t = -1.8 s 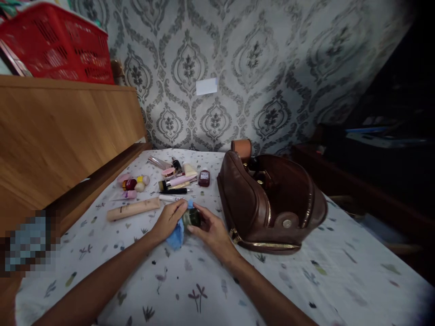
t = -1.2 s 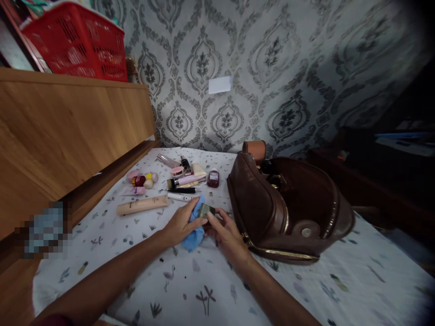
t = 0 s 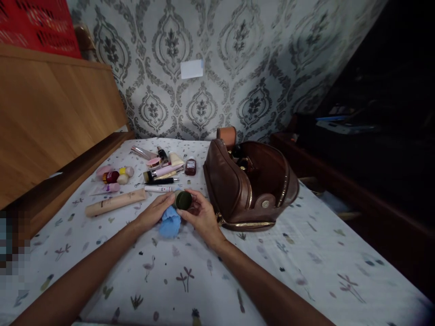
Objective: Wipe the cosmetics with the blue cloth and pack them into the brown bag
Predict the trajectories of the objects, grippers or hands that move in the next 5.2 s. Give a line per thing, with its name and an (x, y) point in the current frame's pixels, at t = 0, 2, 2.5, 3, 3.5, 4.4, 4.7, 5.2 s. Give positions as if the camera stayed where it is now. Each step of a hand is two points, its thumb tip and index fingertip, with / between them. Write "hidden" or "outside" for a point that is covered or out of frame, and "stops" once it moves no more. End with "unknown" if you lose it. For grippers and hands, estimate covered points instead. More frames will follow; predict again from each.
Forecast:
blue cloth: (170, 224) hidden hidden (171, 212) (227, 198) (227, 200) stops
green jar with dark lid: (184, 201) (178, 195) (182, 186) (195, 185) (238, 147) hidden hidden hidden
right hand: (177, 211)/(183, 192) (185, 201)/(180, 185) (178, 195)/(175, 176) (197, 197)/(192, 174) (236, 153)/(242, 144) (238, 160)/(234, 151) (239, 162)/(235, 154) (238, 151)/(237, 147)

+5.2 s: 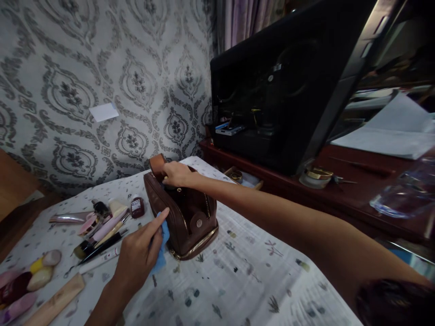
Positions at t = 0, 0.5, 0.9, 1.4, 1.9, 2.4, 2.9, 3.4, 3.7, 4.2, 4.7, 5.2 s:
blue cloth: (162, 244) (163, 245) (161, 247) (132, 254) (126, 265) (94, 266) (90, 257) (81, 251) (87, 224) (79, 231) (90, 219) (101, 208)
left hand: (160, 228)/(169, 210) (161, 229)/(169, 209) (160, 229)/(168, 210) (131, 249)/(135, 236) (128, 265)/(128, 262) (96, 261)/(94, 266) (90, 258)/(86, 254) (82, 252)/(80, 254) (91, 222)/(84, 222) (83, 232)/(80, 225) (94, 214)/(94, 213) (110, 203)/(99, 204)
right hand: (165, 180)/(164, 176) (176, 190)/(174, 194) (169, 176)/(173, 184) (120, 314)/(130, 304) (126, 272)/(128, 282) (125, 277)/(126, 286) (124, 278)/(126, 288) (124, 279)/(126, 289) (126, 279)/(126, 290) (126, 280)/(125, 290) (127, 282)/(124, 291) (129, 284)/(123, 289)

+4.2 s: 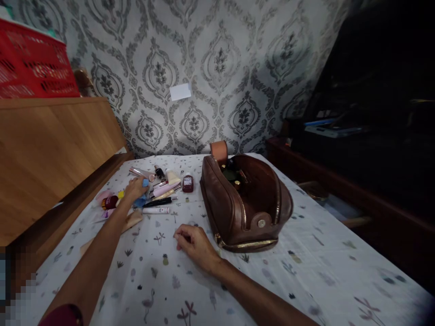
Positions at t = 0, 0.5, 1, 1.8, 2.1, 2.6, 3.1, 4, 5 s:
blue cloth: (145, 184) (154, 179) (162, 173) (158, 176) (157, 177) (157, 184) (158, 192) (134, 205) (111, 214)
left hand: (148, 186)/(147, 180) (158, 176)/(157, 176) (169, 172)/(161, 170) (161, 174)/(162, 169) (165, 179)/(165, 177) (167, 192)/(169, 187) (187, 186)/(185, 183) (134, 185)/(134, 183) (126, 195)/(123, 191)

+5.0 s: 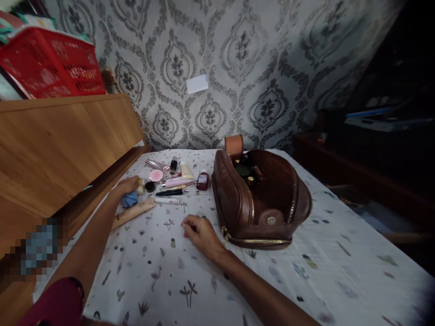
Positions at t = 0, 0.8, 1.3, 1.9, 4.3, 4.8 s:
blue cloth: (129, 199) (127, 199) (125, 200) (173, 221) (181, 214) (179, 216)
left hand: (142, 184)/(140, 181) (135, 188)/(134, 184) (132, 192)/(130, 184) (184, 220)/(182, 206) (186, 223)/(189, 207) (186, 229)/(187, 206)
right hand: (184, 225)/(182, 232) (184, 225)/(182, 232) (184, 225)/(182, 232) (182, 226)/(183, 207) (183, 224)/(191, 207) (180, 224)/(186, 208)

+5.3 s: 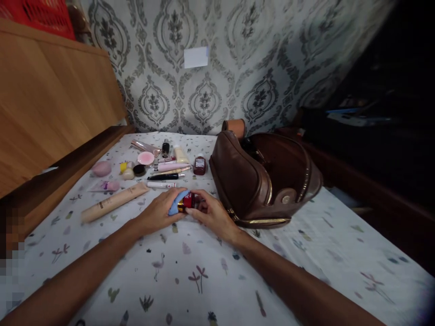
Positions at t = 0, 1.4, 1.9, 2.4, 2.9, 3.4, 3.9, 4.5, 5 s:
blue cloth: (177, 203) hidden hidden (183, 199) (187, 194) stops
red jar with gold lid: (188, 202) (191, 204) (195, 203) (192, 202) (197, 199) (197, 199) (196, 200) (192, 202) (195, 199)
right hand: (186, 209)/(188, 194) (187, 223)/(188, 196) (188, 218)/(194, 195) (186, 216)/(192, 195) (188, 210)/(197, 188) (193, 208)/(195, 192) (191, 208)/(194, 194) (197, 199)/(194, 197) (195, 198)/(193, 194)

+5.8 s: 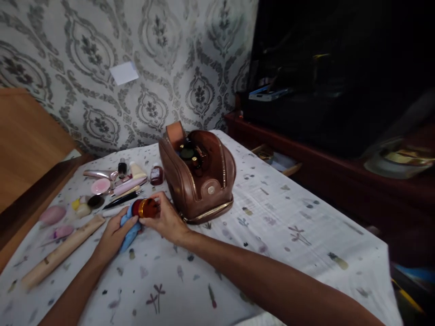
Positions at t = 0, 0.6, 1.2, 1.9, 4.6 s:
blue cloth: (129, 231) (128, 234) (121, 239) (172, 183) (171, 187)
red jar with gold lid: (145, 209) (142, 214) (132, 216) (191, 148) (197, 163)
left hand: (139, 216)/(141, 209) (133, 213)/(137, 203) (119, 205)/(130, 203) (178, 187)/(188, 174) (177, 197)/(188, 184)
right hand: (138, 222)/(148, 200) (142, 226)/(139, 207) (125, 230)/(124, 199) (186, 158)/(187, 140) (193, 200)/(191, 200)

